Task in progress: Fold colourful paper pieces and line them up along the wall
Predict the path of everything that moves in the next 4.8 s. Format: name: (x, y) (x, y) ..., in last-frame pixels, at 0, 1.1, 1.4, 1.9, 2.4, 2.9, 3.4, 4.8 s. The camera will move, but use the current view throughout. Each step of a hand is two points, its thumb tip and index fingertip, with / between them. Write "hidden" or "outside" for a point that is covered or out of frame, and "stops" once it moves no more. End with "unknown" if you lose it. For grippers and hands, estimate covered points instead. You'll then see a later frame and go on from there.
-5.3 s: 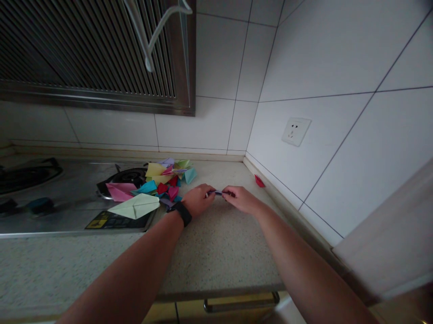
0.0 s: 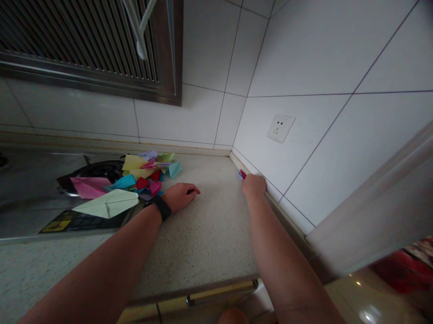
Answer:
left hand: (197, 193)/(200, 194) (197, 193)/(200, 194) (197, 193)/(200, 194) (196, 193)/(200, 194) (196, 193)/(200, 195) (198, 195)/(201, 196) (195, 191)/(198, 192) (177, 181)/(176, 171)
right hand: (244, 179)/(250, 181) (248, 179)/(248, 181) (247, 180)/(249, 181) (230, 188)/(231, 187) (225, 187)/(226, 183) (206, 193)/(206, 196) (208, 192)/(208, 195) (211, 190)/(211, 194)

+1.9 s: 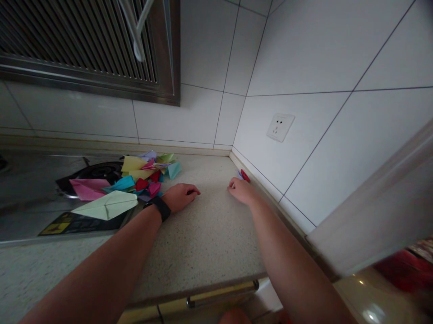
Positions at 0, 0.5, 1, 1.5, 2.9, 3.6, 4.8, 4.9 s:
light blue paper plane: (174, 169) (174, 169) (174, 169) (174, 169) (174, 169) (188, 170) (211, 175) (211, 175)
left hand: (196, 194)/(200, 195) (196, 194)/(200, 195) (197, 195)/(201, 196) (195, 191)/(198, 192) (177, 182)/(175, 172) (180, 173)/(184, 169) (194, 177)/(197, 177) (196, 180)/(199, 180)
right hand: (230, 188)/(232, 187) (225, 187)/(226, 183) (206, 194)/(206, 197) (208, 192)/(208, 195) (211, 190)/(211, 194) (212, 190)/(212, 193) (218, 176)/(218, 183) (218, 175)/(219, 182)

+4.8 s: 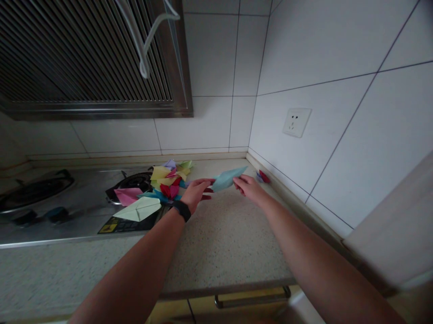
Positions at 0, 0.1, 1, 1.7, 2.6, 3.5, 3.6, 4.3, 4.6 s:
left hand: (212, 182)/(215, 181) (214, 184)/(217, 185) (224, 192)/(219, 198) (218, 187)/(214, 194) (212, 185)/(209, 191) (213, 184)/(213, 188) (213, 184)/(213, 186) (214, 181)/(223, 192) (219, 186)/(220, 191)
right hand: (234, 179)/(236, 186) (235, 179)/(236, 186) (231, 183)/(234, 188) (234, 180)/(238, 186) (237, 179)/(238, 185) (237, 179)/(238, 184) (237, 179)/(238, 184) (233, 183)/(229, 183) (231, 190)/(225, 183)

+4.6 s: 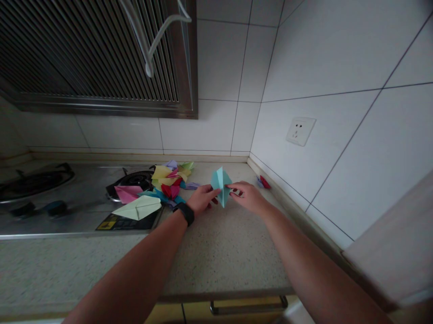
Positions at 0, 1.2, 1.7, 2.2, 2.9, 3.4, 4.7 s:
light blue paper plane: (221, 184) (220, 181) (224, 186) (225, 192) (229, 183) (230, 181) (248, 172)
left hand: (220, 189)/(220, 194) (216, 187)/(218, 186) (219, 191)/(219, 194) (218, 192)/(218, 195) (214, 186)/(215, 189) (212, 183)/(212, 187) (214, 185)/(217, 192)
right hand: (232, 194)/(226, 186) (234, 191)/(234, 183) (241, 182)/(240, 175) (237, 187)/(233, 178) (242, 182)/(240, 179) (244, 179)/(241, 178) (252, 181)/(256, 185)

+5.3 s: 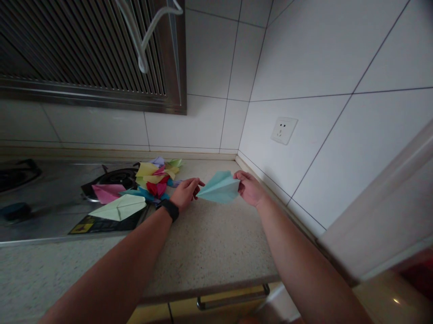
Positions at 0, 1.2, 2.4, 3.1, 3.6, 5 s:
light blue paper plane: (221, 188) (241, 198) (241, 197) (257, 192) stops
small lavender paper plane: (180, 183) (180, 183) (180, 183) (180, 183) hidden (214, 191)
left hand: (200, 179)/(204, 187) (204, 184)/(209, 189) (209, 191)/(210, 199) (209, 194)/(210, 199) (197, 183)/(198, 186) (206, 188)/(207, 191)
right hand: (238, 175)/(236, 178) (250, 187)/(250, 181) (250, 195)/(245, 194) (231, 189)/(223, 187) (224, 199)/(217, 201) (223, 193)/(220, 192)

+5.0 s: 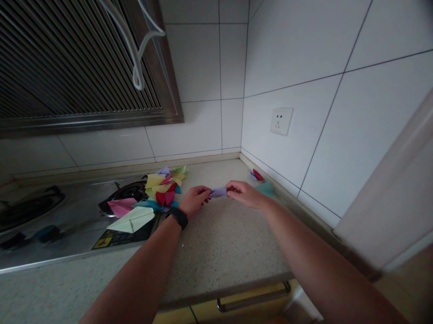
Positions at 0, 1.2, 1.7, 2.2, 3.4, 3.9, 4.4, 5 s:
small lavender paper plane: (219, 193) (220, 197) (219, 196) (219, 198) (220, 200) (221, 201) (220, 199) (221, 193)
left hand: (211, 191)/(213, 194) (218, 196)/(218, 201) (215, 195)/(216, 199) (220, 198)/(221, 202) stops

